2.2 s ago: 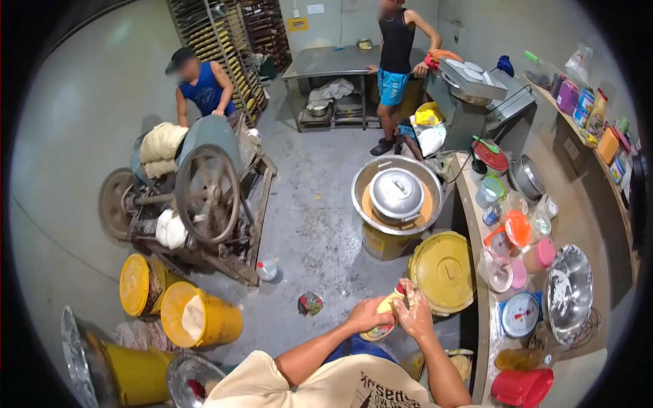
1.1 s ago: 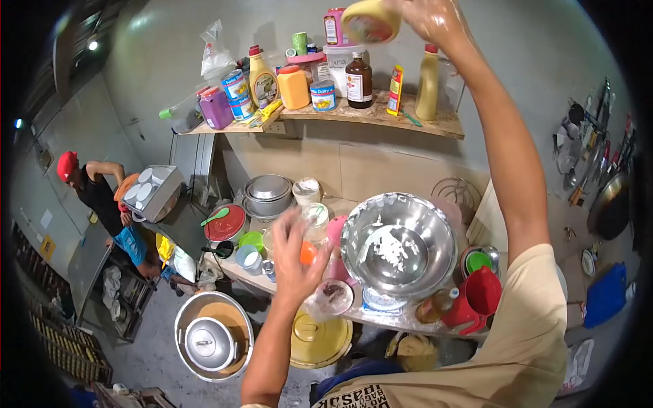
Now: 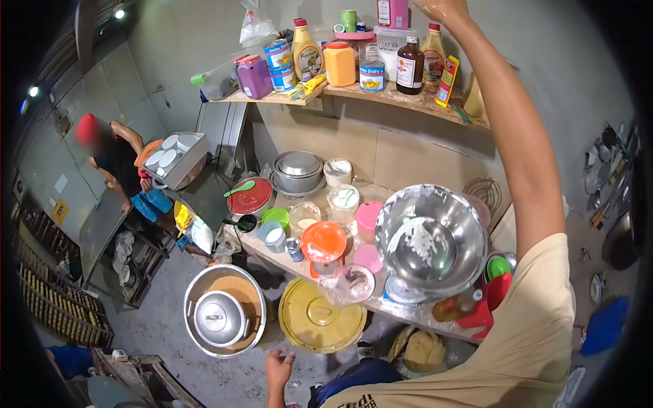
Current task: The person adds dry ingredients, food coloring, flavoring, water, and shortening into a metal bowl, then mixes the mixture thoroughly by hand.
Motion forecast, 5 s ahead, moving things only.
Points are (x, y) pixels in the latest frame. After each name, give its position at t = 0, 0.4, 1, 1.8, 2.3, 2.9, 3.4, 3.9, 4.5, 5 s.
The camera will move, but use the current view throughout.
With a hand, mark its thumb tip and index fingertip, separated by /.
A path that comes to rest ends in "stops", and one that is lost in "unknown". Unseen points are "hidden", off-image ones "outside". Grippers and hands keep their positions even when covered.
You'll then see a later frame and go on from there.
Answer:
red plastic pitcher: (488, 304) (488, 304) (488, 304) (488, 304) (486, 308) outside hidden hidden hidden hidden
small gold tin can: (494, 328) (494, 328) (494, 328) (494, 328) (494, 332) (445, 386) outside hidden hidden hidden
left hand: (293, 356)/(286, 353) (293, 381)/(287, 377) outside/(291, 407) (460, 385)/(463, 374) (509, 341)/(502, 335) outside unknown
right hand: outside (369, 64)/(372, 20) (396, 392)/(404, 379) (490, 350)/(508, 348) (492, 337)/(508, 336) (449, 397)/(454, 382) unknown

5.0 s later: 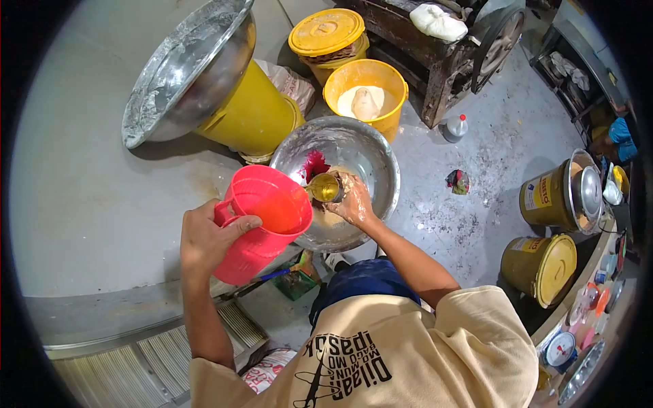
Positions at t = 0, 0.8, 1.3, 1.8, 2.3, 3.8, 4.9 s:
red plastic pitcher: (261, 221) (246, 227) (249, 229) (252, 228) (240, 216) (272, 254) (513, 407)
small gold tin can: (325, 188) (318, 192) (322, 189) (327, 188) (317, 178) (324, 222) outside
left hand: (257, 219)/(233, 219) (238, 228)/(219, 226) (243, 227)/(222, 226) (245, 226)/(226, 222) (205, 243)/(200, 242) (249, 271)/(241, 270) outside/(521, 405)
right hand: (327, 204)/(332, 175) (321, 209)/(325, 180) (324, 206)/(330, 176) (327, 205)/(334, 176) (319, 199)/(328, 163) (318, 229)/(326, 216) outside

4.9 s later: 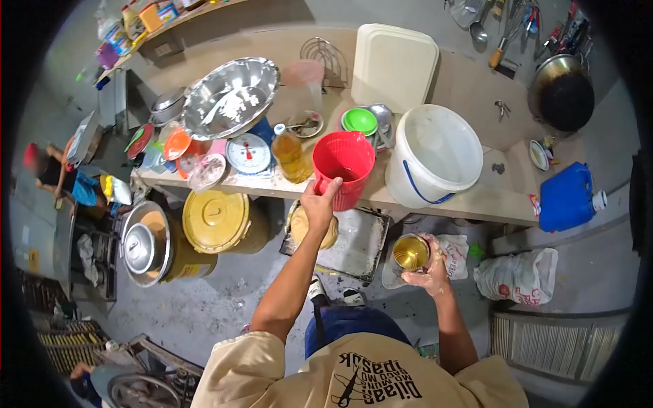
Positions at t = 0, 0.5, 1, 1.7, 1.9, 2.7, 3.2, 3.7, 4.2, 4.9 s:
red plastic pitcher: (343, 167) (343, 139) stops
small gold tin can: (411, 253) (442, 218) (522, 171) (505, 152) (500, 138) (502, 124) stops
left hand: (337, 180)/(331, 183) (415, 207)/(410, 193) (518, 173)/(495, 156) (504, 150)/(495, 151) (499, 136)/(492, 140) (502, 122)/(497, 125) stops
right hand: (403, 278)/(416, 236) (428, 237)/(454, 198) (519, 194)/(524, 152) (519, 119)/(522, 118) (515, 116)/(516, 116) (517, 105)/(514, 104) (518, 106)/(515, 105) (518, 111)/(517, 110) stops

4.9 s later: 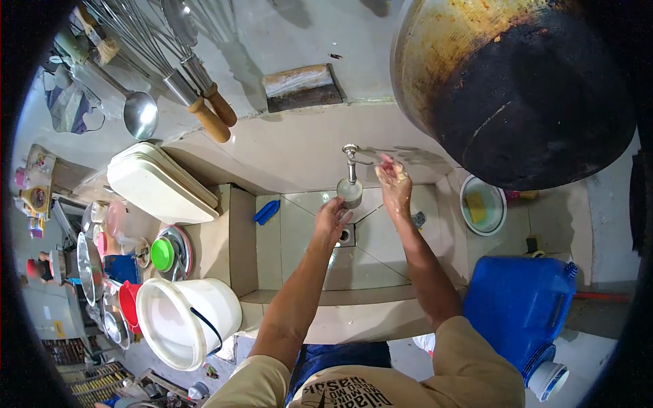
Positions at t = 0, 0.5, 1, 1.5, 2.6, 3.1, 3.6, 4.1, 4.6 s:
small gold tin can: (349, 193) (324, 222) (316, 226) (314, 227) (311, 227) (321, 221) (327, 218) (329, 214) (345, 200)
left hand: (339, 198)/(342, 197) (315, 231)/(316, 230) (305, 234)/(309, 233) (302, 235)/(307, 234) (301, 236)/(305, 234) (312, 230)/(313, 227) (317, 226)/(318, 224) (319, 222)/(321, 218) (334, 204)/(336, 204)
right hand: (379, 167)/(381, 157) (353, 209)/(351, 195) (346, 206)/(345, 194) (351, 202)/(347, 184) (342, 195)/(339, 191) (346, 193)/(342, 191) (340, 183)/(338, 186) (342, 184)/(342, 184) (380, 179)/(381, 166)

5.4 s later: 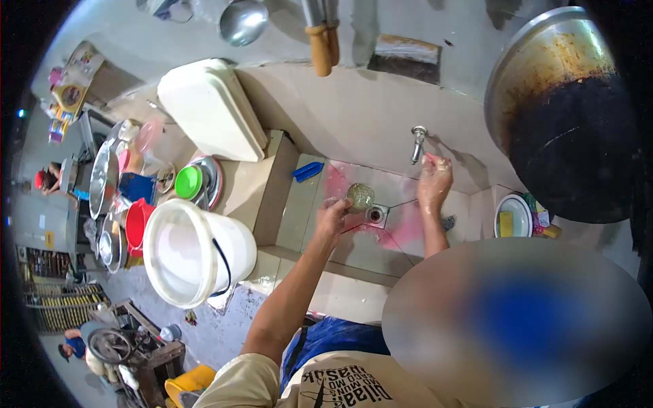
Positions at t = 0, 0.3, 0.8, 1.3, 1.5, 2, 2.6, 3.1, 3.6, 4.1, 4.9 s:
small gold tin can: (359, 197) (318, 227) (216, 382) outside outside outside outside (119, 317) (121, 242) hidden hidden
left hand: (346, 202)/(344, 199) (303, 238)/(306, 231) (221, 393)/(220, 383) outside outside outside outside (117, 321)/(122, 318) (139, 318)/(143, 320) (141, 319)/(144, 323) (165, 382)/(168, 382)
right hand: (424, 161)/(428, 155) (418, 217)/(409, 202) (299, 290)/(294, 280) (244, 328)/(239, 324) (242, 335)/(243, 332) (194, 341)/(195, 339) (160, 350)/(158, 345) (121, 324)/(114, 314) (123, 248)/(119, 236) (134, 229)/(137, 224) (122, 331)/(118, 331)

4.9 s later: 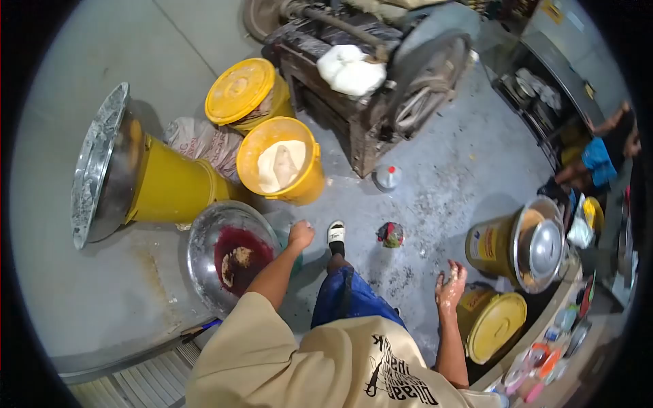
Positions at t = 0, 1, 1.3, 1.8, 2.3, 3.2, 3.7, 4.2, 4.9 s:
white plastic flour scoop: (285, 165) (275, 155) (270, 153) (261, 165) (273, 167) (267, 149) (258, 140) (315, 166) outside
left hand: (310, 229)/(308, 228) (278, 160)/(271, 169) (275, 155)/(269, 161) (271, 170)/(271, 170) (284, 172)/(280, 176) (253, 155)/(255, 157) (239, 150)/(243, 149) (280, 169)/(283, 166) (570, 387)/(565, 390)
right hand: (444, 276)/(451, 262) (303, 158)/(310, 148) (304, 159)/(312, 148) (305, 159)/(311, 149) (304, 161)/(309, 151) (351, 182)/(352, 174) (394, 217)/(397, 211) (427, 293)/(434, 287) outside

